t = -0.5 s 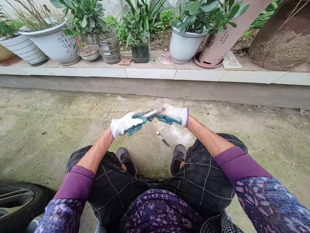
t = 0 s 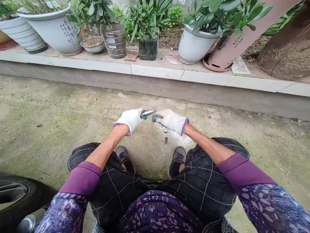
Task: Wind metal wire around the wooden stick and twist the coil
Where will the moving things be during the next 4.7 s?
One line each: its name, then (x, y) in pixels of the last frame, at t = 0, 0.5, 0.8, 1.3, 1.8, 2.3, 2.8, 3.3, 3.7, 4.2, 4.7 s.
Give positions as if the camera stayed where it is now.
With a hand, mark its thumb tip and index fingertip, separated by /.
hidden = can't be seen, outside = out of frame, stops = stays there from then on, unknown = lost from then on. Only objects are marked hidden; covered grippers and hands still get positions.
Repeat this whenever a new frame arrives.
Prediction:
wooden stick with shiny wire coil: (145, 113) (153, 110) (146, 106) (150, 105) (154, 104) (154, 111) (145, 116) (148, 117) (146, 116) (152, 122) (145, 120)
thin wire spool stick with white tip: (166, 137) (165, 134) (164, 133) (164, 129) (155, 136) (164, 141) (159, 129) (162, 137) (155, 135) (169, 131) (148, 137)
left hand: (146, 119)/(144, 115) (152, 119)/(150, 119) (149, 113)/(147, 112) unknown
right hand: (156, 118)/(154, 121) (156, 115)/(156, 118) (158, 118)/(154, 121) (156, 116)/(155, 116) (154, 109)/(161, 110) (153, 117)/(157, 120) (157, 120)/(154, 122) (154, 118)/(155, 121) (153, 126)/(153, 129) (158, 118)/(157, 120) (151, 126)/(149, 128)

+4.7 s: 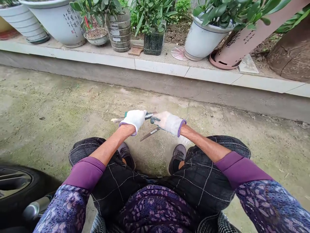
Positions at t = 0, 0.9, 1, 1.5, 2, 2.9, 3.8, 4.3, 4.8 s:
wooden stick with shiny wire coil: (148, 116) (152, 113) (148, 110) (149, 104) (148, 114) hidden (139, 105) (156, 130) (155, 127)
thin wire spool stick with white tip: (150, 133) (150, 137) (143, 137) (165, 131) (156, 136) (158, 136) (156, 136) (158, 134) (160, 133)
left hand: (143, 117)/(144, 117) (151, 118)/(151, 116) (149, 117)/(152, 114) (152, 116)/(156, 108) (146, 120)/(148, 117) unknown
right hand: (153, 122)/(152, 124) (153, 113)/(153, 117) (151, 115)/(153, 119) (154, 121)/(154, 124) (155, 124)/(155, 127) (155, 118)/(154, 121) (155, 124)/(151, 124) (157, 122)/(155, 125) (157, 122)/(156, 123)

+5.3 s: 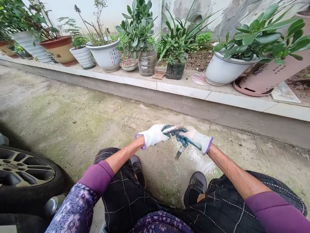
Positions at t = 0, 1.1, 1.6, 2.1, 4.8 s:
wooden stick with shiny wire coil: (169, 130) (172, 134) (170, 122) (162, 114) (177, 126)
thin wire spool stick with white tip: (181, 151) (172, 145) hidden hidden (194, 156)
left hand: (170, 138)/(172, 135) (171, 143)/(173, 140) (170, 133)/(172, 128) (167, 124)/(168, 119) (184, 140)/(183, 136)
right hand: (175, 134)/(175, 136) (187, 130)/(181, 125) unknown

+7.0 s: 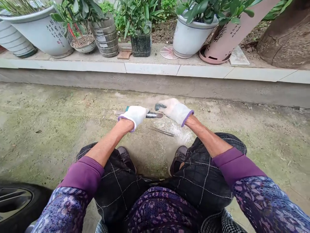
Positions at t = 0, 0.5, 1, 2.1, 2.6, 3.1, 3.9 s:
wooden stick with shiny wire coil: (151, 115) (148, 106) (157, 114) hidden (156, 120) (152, 108) (152, 109)
thin wire spool stick with white tip: (162, 131) (164, 137) (165, 133) (168, 128) (162, 131) (165, 133) (167, 129)
left hand: (146, 118)/(144, 116) (148, 113)/(149, 112) (154, 118)/(154, 117) unknown
right hand: (157, 109)/(156, 113) (157, 119)/(154, 122) (164, 111)/(162, 114) (159, 115)/(157, 118) (164, 118)/(163, 119) (159, 115)/(158, 119) (159, 117)/(157, 120)

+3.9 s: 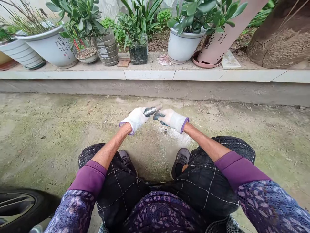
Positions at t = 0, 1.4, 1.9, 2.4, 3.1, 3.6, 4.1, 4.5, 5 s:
wooden stick with shiny wire coil: (150, 111) (155, 122) (147, 112) (152, 117) (157, 123) (148, 114) (154, 121) (152, 109) (160, 122)
thin wire spool stick with white tip: (165, 130) (169, 136) (162, 137) (157, 133) (169, 145) (161, 138) (161, 137) (164, 138) (173, 138)
left hand: (151, 115)/(150, 117) (147, 123)/(149, 123) (143, 115)/(143, 114) (149, 120)/(148, 120) (150, 123)/(151, 122) (143, 116)/(144, 116) (148, 125)/(148, 124) (154, 118)/(151, 117) (154, 122)/(152, 121)
right hand: (157, 119)/(155, 122) (163, 112)/(161, 114) (151, 124)/(150, 127) (157, 114)/(154, 116) (163, 115)/(161, 118) (151, 122)/(151, 124) (157, 114)/(155, 116) (160, 113)/(159, 116) (167, 119)/(167, 121)

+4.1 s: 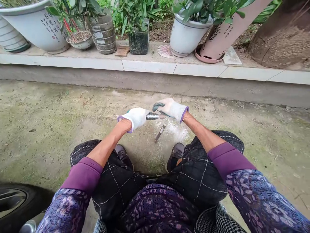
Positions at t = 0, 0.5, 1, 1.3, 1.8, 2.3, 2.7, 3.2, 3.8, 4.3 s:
wooden stick with shiny wire coil: (153, 116) (152, 104) (159, 118) (154, 108) (154, 111) (155, 109) (150, 107) (156, 118) (148, 107) (155, 118)
thin wire spool stick with white tip: (160, 133) (162, 134) (172, 134) (164, 127) (168, 129) (172, 131) (157, 136) (177, 129) (165, 131) (172, 135)
left hand: (146, 120)/(146, 120) (153, 113)/(150, 112) (153, 118)/(151, 116) (153, 112)/(151, 113) (147, 112)/(147, 112) (153, 111)/(153, 110) (146, 109)/(145, 109) (149, 117)/(151, 117) (144, 109)/(144, 109) (148, 117)/(148, 117)
right hand: (157, 109)/(154, 112) (159, 109)/(158, 112) (167, 115)/(166, 116) (162, 107)/(158, 109) (164, 116)/(164, 119) (165, 108)/(161, 110) (154, 118)/(151, 120) (166, 110)/(165, 112) (153, 119)/(150, 123) (164, 113)/(163, 115)

